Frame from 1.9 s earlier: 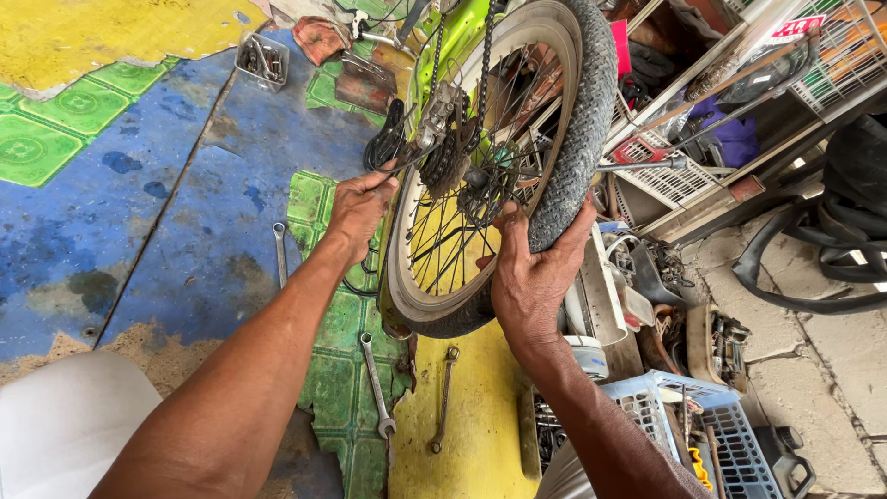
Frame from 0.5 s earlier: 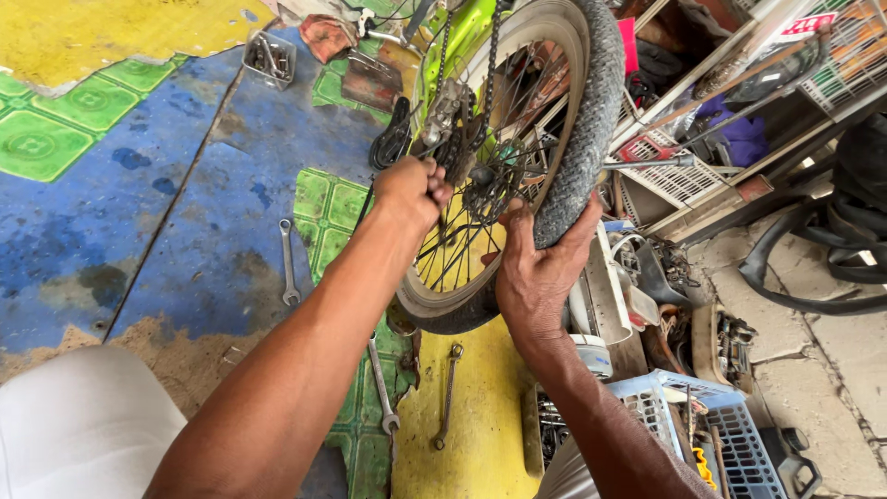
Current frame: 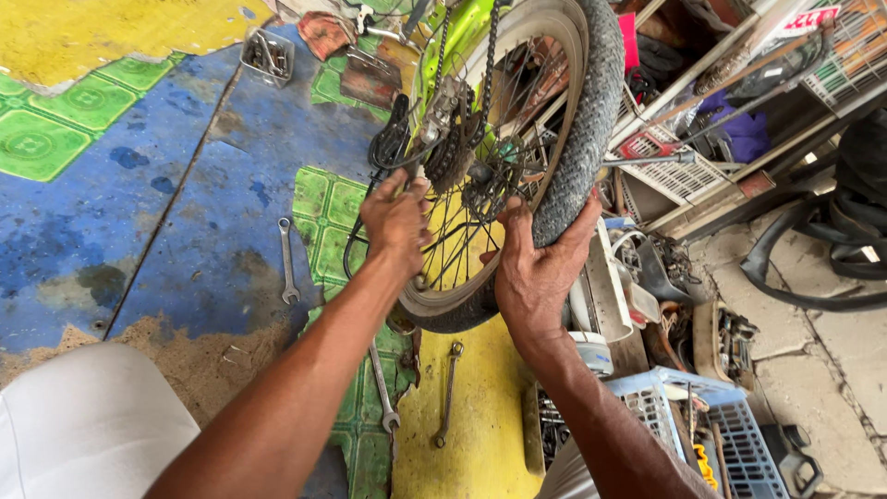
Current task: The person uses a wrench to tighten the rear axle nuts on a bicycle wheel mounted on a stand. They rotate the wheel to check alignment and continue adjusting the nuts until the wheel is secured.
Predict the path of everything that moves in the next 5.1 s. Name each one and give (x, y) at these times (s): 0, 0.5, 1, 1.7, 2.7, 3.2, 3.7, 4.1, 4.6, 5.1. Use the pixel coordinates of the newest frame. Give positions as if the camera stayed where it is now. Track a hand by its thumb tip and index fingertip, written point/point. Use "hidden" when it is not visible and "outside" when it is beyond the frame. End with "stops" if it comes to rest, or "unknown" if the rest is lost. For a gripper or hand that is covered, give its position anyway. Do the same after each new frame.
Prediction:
dark metal wrench: (414, 208) (389, 177) (396, 179) (432, 199) (395, 173) (391, 172) (420, 193) (437, 197) (392, 180) (392, 172)
left hand: (420, 193)/(413, 175) (406, 179)/(406, 164) (415, 170)/(420, 166) (426, 183)/(426, 174) (410, 172)/(411, 150) (408, 175)/(410, 151) (422, 170)/(421, 170) (427, 170)/(428, 166) (407, 183)/(404, 154) (405, 178)/(407, 151)
right hand: (518, 204)/(581, 180) (523, 202)/(567, 182) (520, 202)/(559, 192) (524, 202)/(564, 184) (522, 200)/(562, 187) (522, 202)/(561, 188) (517, 203)/(576, 179) (514, 202)/(576, 175) (517, 200)/(572, 175) (525, 202)/(558, 188)

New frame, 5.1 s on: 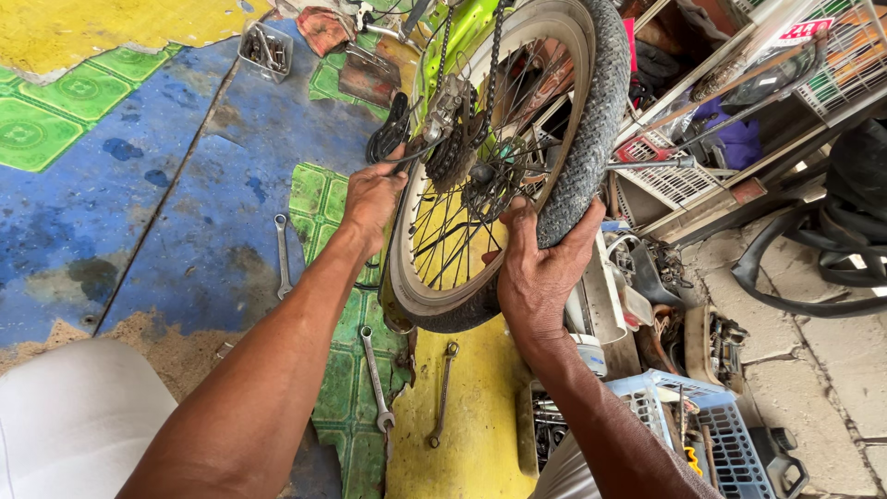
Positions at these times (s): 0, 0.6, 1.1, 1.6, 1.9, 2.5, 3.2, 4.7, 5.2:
dark metal wrench: (391, 171) (390, 170) (386, 170) (387, 170) (391, 167) (437, 181) (389, 176) (440, 175) (404, 189)
left hand: (403, 177)/(406, 149) (407, 169)/(410, 145) (404, 178)/(407, 151) (406, 175)/(411, 150) (406, 173)/(407, 148) (428, 155)/(424, 154) (410, 181)/(404, 163) (436, 160)/(431, 155) (417, 177)/(419, 166)

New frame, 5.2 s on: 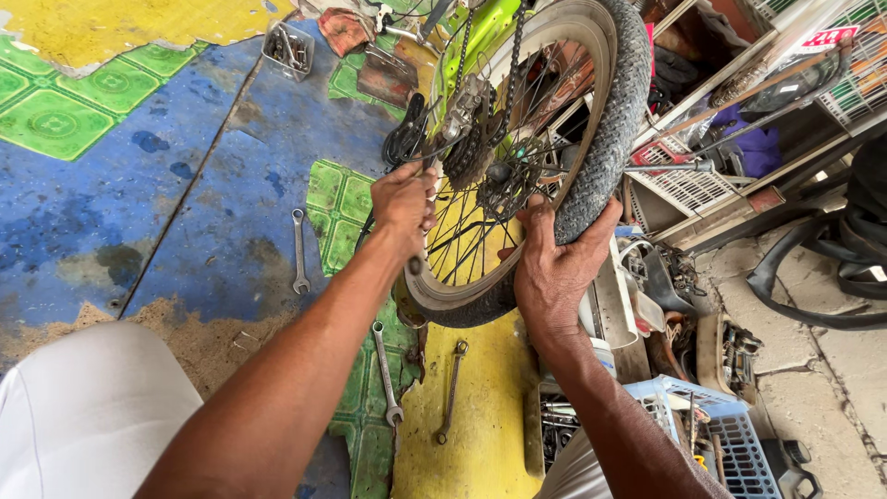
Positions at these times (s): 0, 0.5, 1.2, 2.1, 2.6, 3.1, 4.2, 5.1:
dark metal wrench: (420, 187) (411, 167) (426, 175) (401, 172) (401, 171) (438, 181) (401, 171) (441, 183)
left hand: (433, 176)/(435, 165) (427, 169)/(428, 156) (438, 161)/(437, 164) (415, 176)/(416, 154) (418, 172)/(417, 150) (437, 151)/(439, 150) (416, 173)/(420, 155) (440, 155)/(439, 153)

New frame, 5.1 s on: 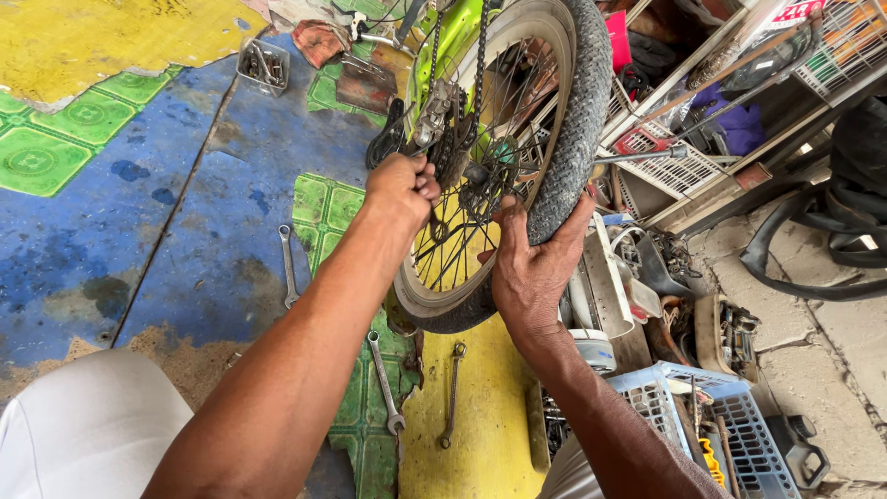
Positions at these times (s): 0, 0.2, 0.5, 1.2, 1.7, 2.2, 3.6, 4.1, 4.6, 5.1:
dark metal wrench: (425, 187) (425, 193) (399, 191) (390, 177) (407, 187) (408, 201) (389, 179) (397, 173) (410, 184) (418, 198)
left hand: (422, 159)/(421, 158) (421, 170)/(424, 168) (408, 185)/(409, 166) (403, 174)/(408, 150) (413, 169)/(417, 169) (411, 182)/(414, 180) (405, 178)/(408, 152) (410, 172)/(412, 152) (417, 175)/(417, 175) (417, 172)/(415, 175)
right hand: (512, 202)/(567, 176) (514, 202)/(572, 174) (520, 201)/(557, 184) (516, 199)/(564, 173) (509, 199)/(550, 189) (510, 202)/(549, 190) (522, 204)/(558, 190) (526, 199)/(557, 189) (522, 202)/(557, 188) (515, 203)/(565, 179)

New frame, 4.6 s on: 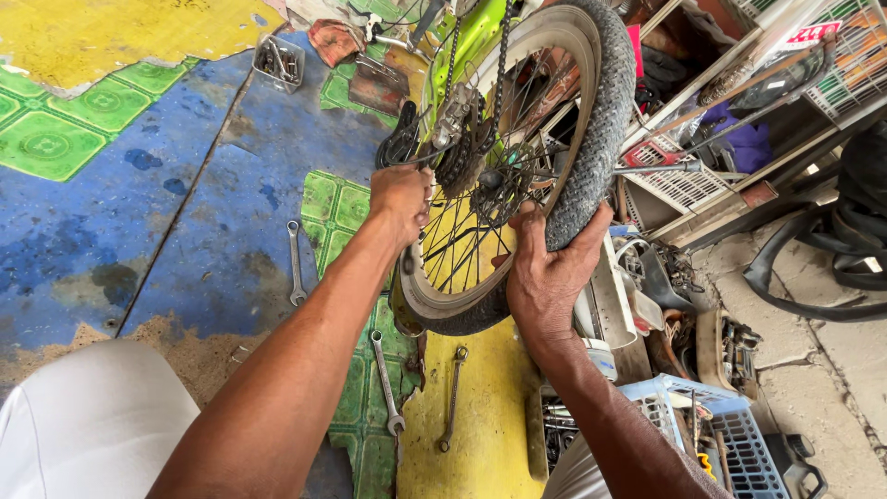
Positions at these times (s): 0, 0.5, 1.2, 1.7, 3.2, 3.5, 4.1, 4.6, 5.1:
dark metal wrench: (420, 186) (428, 200) (446, 226) (451, 221) (367, 219) (369, 217) (376, 185) (396, 182) (386, 184)
left hand: (428, 177)/(428, 178) (428, 174)/(427, 177) (446, 179)/(445, 187) (449, 180)/(447, 180) (386, 177)/(386, 165) (385, 165)/(385, 171) (395, 178)/(392, 181) (414, 175)/(418, 174) (404, 178)/(410, 176)
right hand: (535, 209)/(570, 196) (528, 210)/(579, 188) (547, 230)/(593, 210) (554, 234)/(585, 217) (460, 219)/(511, 195) (466, 220)/(513, 201) (499, 225)/(538, 216) (516, 224)/(555, 216) (505, 224)/(549, 215)

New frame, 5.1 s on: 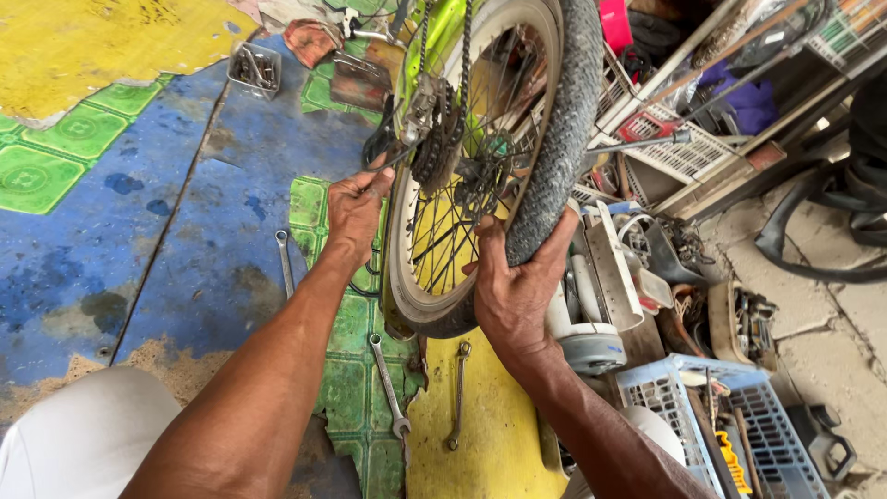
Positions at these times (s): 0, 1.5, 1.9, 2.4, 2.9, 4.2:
dark metal wrench: (371, 184) (431, 191) (393, 188) (383, 176) (381, 174) (388, 179)
left hand: (389, 176)/(395, 173) (424, 153)/(425, 153) (404, 178)/(405, 162) (398, 171)/(405, 162) (400, 167)/(408, 158) (404, 168)/(404, 153)
right hand: (487, 217)/(533, 203) (504, 212)/(544, 198) (499, 214)/(539, 198) (500, 215)/(545, 194) (499, 211)/(541, 196) (500, 211)/(548, 191)

